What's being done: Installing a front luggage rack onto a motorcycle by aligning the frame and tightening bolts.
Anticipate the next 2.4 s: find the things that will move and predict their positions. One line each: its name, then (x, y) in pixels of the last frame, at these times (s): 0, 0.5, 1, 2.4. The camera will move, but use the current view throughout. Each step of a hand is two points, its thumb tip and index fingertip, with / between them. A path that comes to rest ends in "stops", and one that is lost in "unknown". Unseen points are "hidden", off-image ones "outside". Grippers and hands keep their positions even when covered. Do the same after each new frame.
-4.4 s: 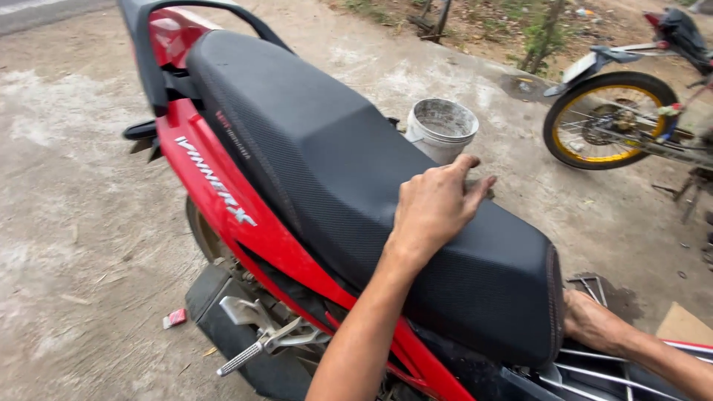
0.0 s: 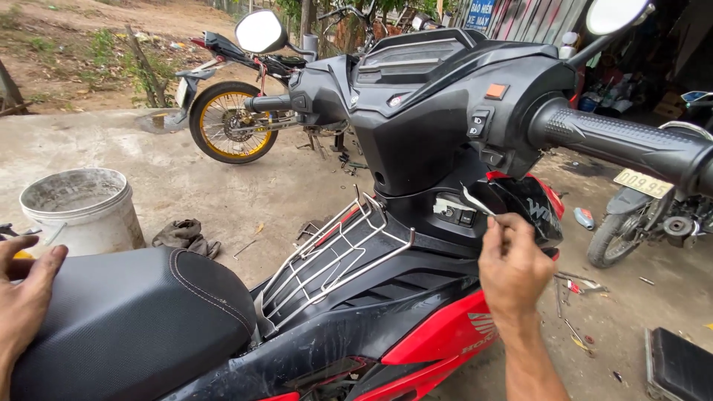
small whitish plastic strip: (477, 202) (508, 268) hidden hidden
right hand: (488, 221)/(494, 222) (485, 251)/(492, 247) (472, 215)/(461, 201) (469, 199)/(466, 200)

